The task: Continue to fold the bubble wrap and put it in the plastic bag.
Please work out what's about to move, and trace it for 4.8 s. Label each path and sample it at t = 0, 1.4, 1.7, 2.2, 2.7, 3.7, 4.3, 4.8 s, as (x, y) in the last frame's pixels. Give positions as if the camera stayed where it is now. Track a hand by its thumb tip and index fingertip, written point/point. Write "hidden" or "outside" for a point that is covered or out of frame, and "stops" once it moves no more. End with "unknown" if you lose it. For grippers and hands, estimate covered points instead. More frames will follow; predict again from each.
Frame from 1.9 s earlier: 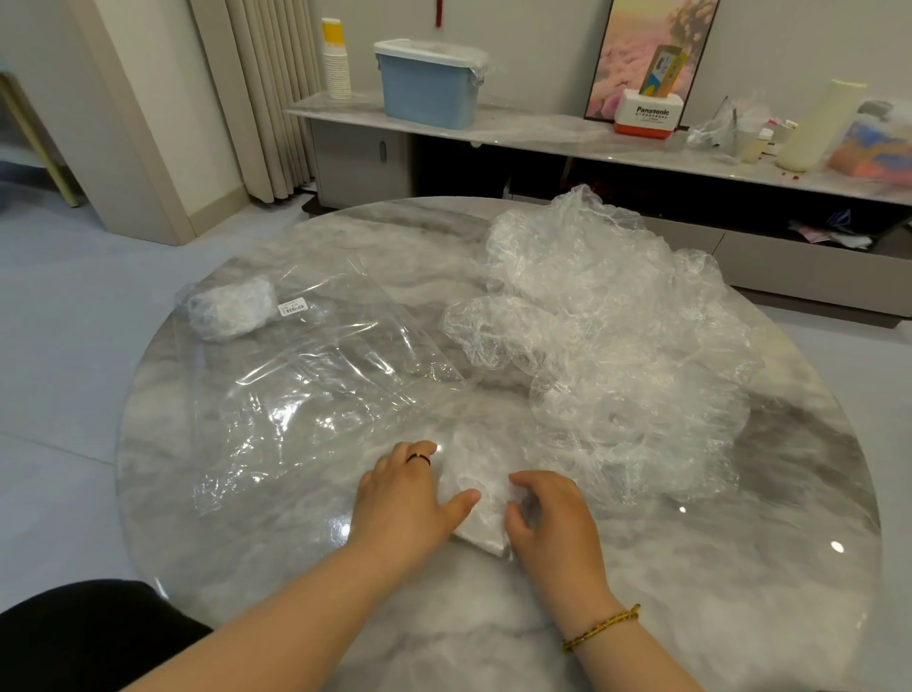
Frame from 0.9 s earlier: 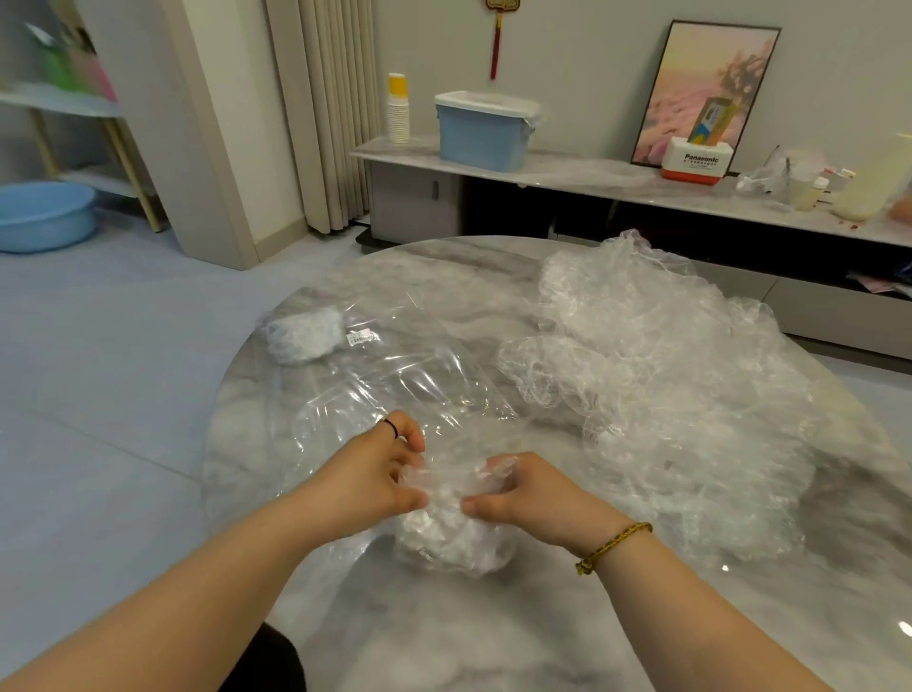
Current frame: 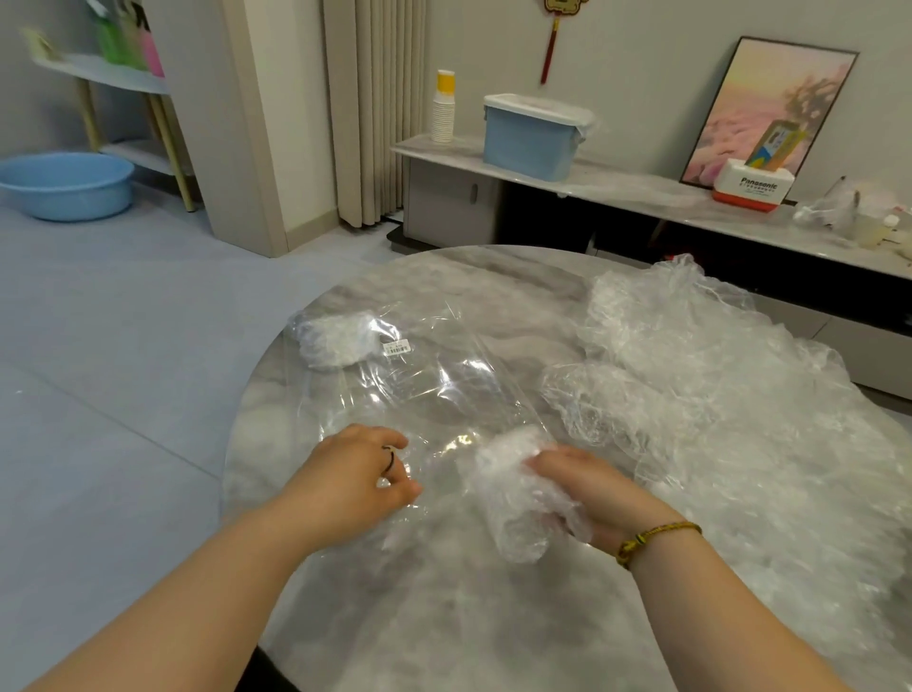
clear plastic bag with barcode label: (406, 399) (407, 394) (407, 400) (432, 418) (458, 445) (442, 454) stops
clear bubble wrap piece: (516, 492) (442, 542) (432, 522) (469, 453) (482, 409) (465, 355) (448, 358) (424, 352)
left hand: (425, 475)/(418, 489) (348, 441)/(367, 436) (334, 538)/(383, 493) (344, 557)/(436, 432) (488, 610)/(530, 518) (378, 365)/(379, 359) (366, 359)/(373, 351) (403, 354)/(414, 333)
right hand: (513, 469)/(513, 472) (443, 520)/(451, 518) (435, 483)/(431, 496) (483, 444)/(462, 429) (500, 419)/(503, 407) (479, 374)/(489, 370) (455, 354)/(479, 330) (420, 369)/(419, 379)

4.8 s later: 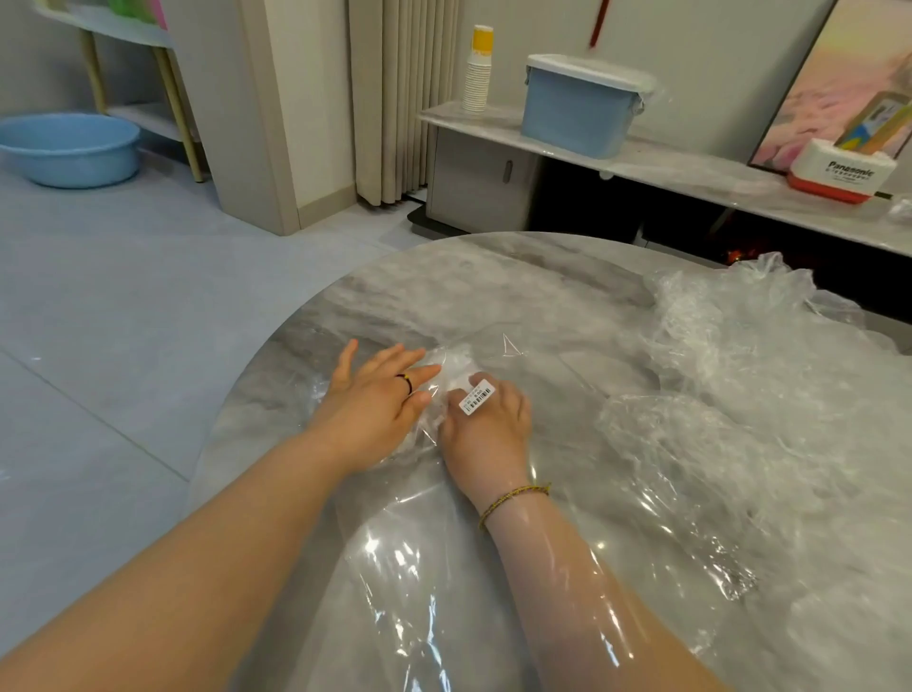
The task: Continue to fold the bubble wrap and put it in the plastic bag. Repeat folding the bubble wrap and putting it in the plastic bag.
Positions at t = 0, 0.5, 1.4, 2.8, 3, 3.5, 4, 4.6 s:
clear plastic bag with barcode label: (470, 507) (455, 478) (462, 516) stops
left hand: (426, 377)/(441, 347) (395, 378)/(400, 340) outside outside outside outside outside outside
right hand: (448, 397)/(445, 405) (466, 476)/(464, 405) outside outside outside outside outside outside

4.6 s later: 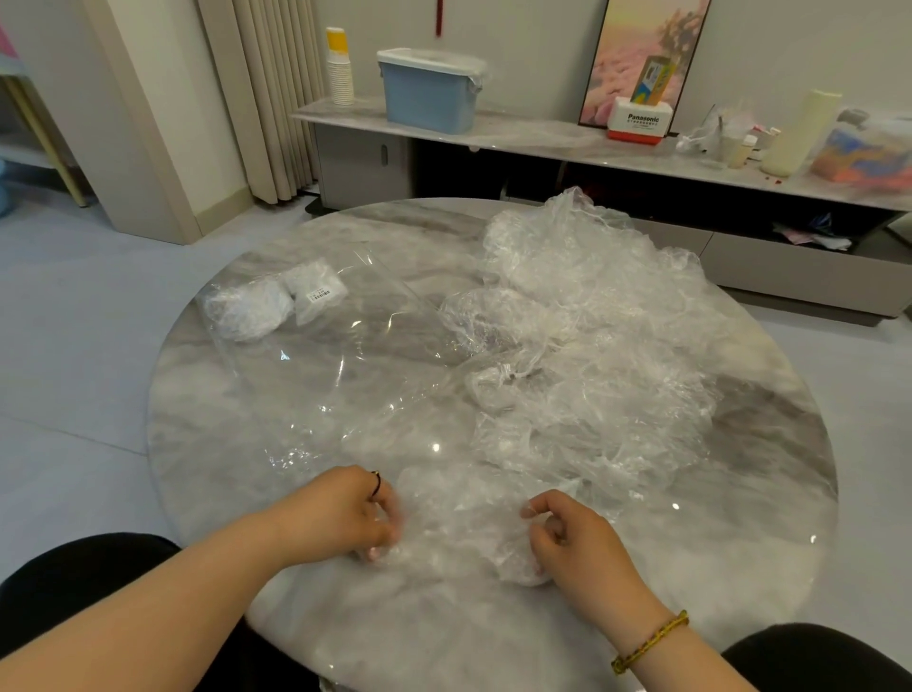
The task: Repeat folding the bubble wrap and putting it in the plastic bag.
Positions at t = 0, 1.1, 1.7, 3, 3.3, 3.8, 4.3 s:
clear bubble wrap piece: (463, 521) (486, 488) (472, 509) (459, 500) (460, 498) (463, 505) (469, 491)
left hand: (393, 535)/(400, 532) (469, 518)/(472, 441) (463, 580)/(451, 453) (410, 492)/(432, 451) (477, 569)/(457, 515) (467, 559)/(456, 554) (425, 539)/(456, 531)
right hand: (529, 517)/(515, 520) (551, 429)/(547, 435) (509, 545)/(527, 543) (512, 499)/(508, 485) (487, 510)/(475, 482) (482, 586)/(475, 525) (513, 503)/(500, 489)

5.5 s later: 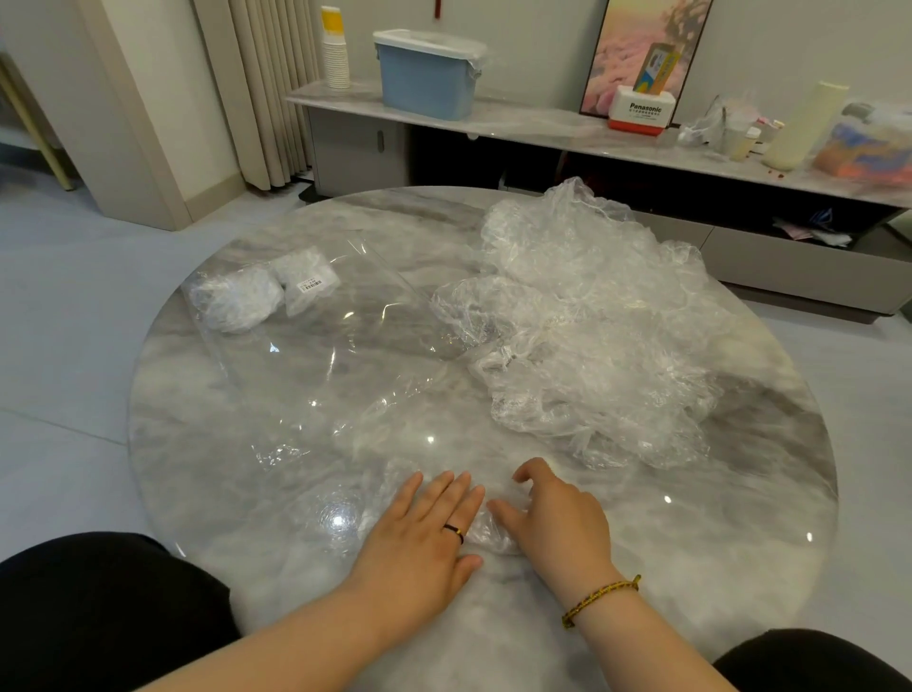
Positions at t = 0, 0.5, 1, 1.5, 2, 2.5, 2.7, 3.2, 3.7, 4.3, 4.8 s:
clear bubble wrap piece: (463, 514) (452, 509) (448, 505) (470, 502) (466, 497) (444, 472) (462, 387) (463, 497) (451, 473) (465, 491) (463, 492)
left hand: (475, 561)/(455, 530) (470, 529)/(429, 516) (469, 550)/(414, 556) (467, 464)/(461, 449) (454, 506)/(440, 463) (445, 469)/(431, 470) (440, 420)/(445, 421) (449, 545)/(449, 544) (431, 466)/(403, 487) (476, 522)/(471, 431) (476, 520)/(468, 437)
right hand: (492, 475)/(511, 450) (466, 498)/(458, 463) (463, 540)/(460, 524) (527, 480)/(543, 453) (533, 452)/(540, 436) (444, 489)/(456, 487) (465, 446)/(479, 444) (450, 525)/(466, 518) (465, 479)/(480, 495) (458, 521)/(473, 440) (481, 484)/(476, 507)

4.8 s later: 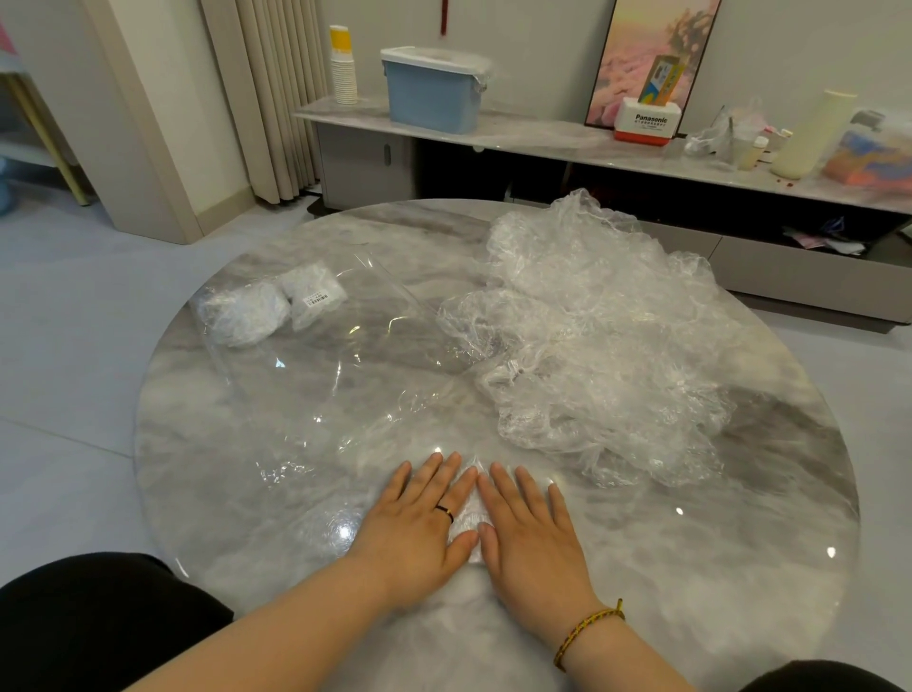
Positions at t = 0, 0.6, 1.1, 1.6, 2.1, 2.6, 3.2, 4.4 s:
clear plastic bag with barcode label: (328, 368) (328, 368) (328, 368) (332, 364) (321, 352) (380, 353) (367, 342) (354, 340)
clear bubble wrap piece: (469, 511) (475, 514) (475, 474) (500, 399) (334, 381) (374, 365) (441, 308) (410, 278)
left hand: (482, 542)/(474, 454) (484, 539)/(461, 437) (366, 394)/(364, 403) (376, 458)/(372, 415) (358, 421)/(334, 345) (287, 479)/(359, 366) (314, 388)/(343, 314) (321, 375)/(378, 309)
right hand: (487, 502)/(483, 525) (477, 562)/(462, 544) (501, 497)/(495, 502) (538, 402)/(537, 397) (386, 384)/(384, 384) (415, 369)/(394, 371) (462, 351)/(472, 311) (418, 330)/(424, 291)

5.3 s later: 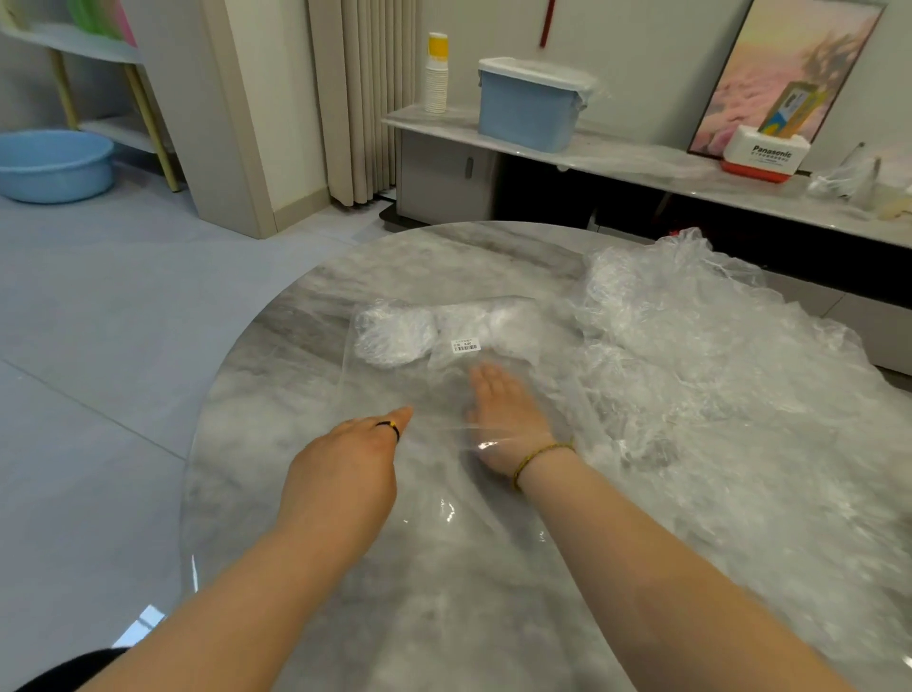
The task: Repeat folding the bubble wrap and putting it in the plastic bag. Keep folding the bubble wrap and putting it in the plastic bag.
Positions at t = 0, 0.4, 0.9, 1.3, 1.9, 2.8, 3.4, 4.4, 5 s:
clear plastic bag with barcode label: (459, 407) (439, 411) (435, 397) (431, 412) stops
clear bubble wrap piece: hidden hidden (677, 518) (687, 533) (557, 644) (553, 638) (545, 651) (541, 637) (554, 645)
left hand: (365, 433)/(407, 363) (324, 440)/(356, 366) (391, 456)/(407, 386) (492, 500)/(515, 459) (510, 587)/(508, 551) outside (457, 657)/(466, 667) (579, 675)/(522, 596) outside/(569, 592)
right hand: (472, 400)/(475, 349) (547, 589)/(520, 543) (646, 539)/(678, 467) (705, 517)/(703, 520) outside/(581, 613) outside (606, 682)/outside (598, 650)/(572, 601) outside/(566, 674)

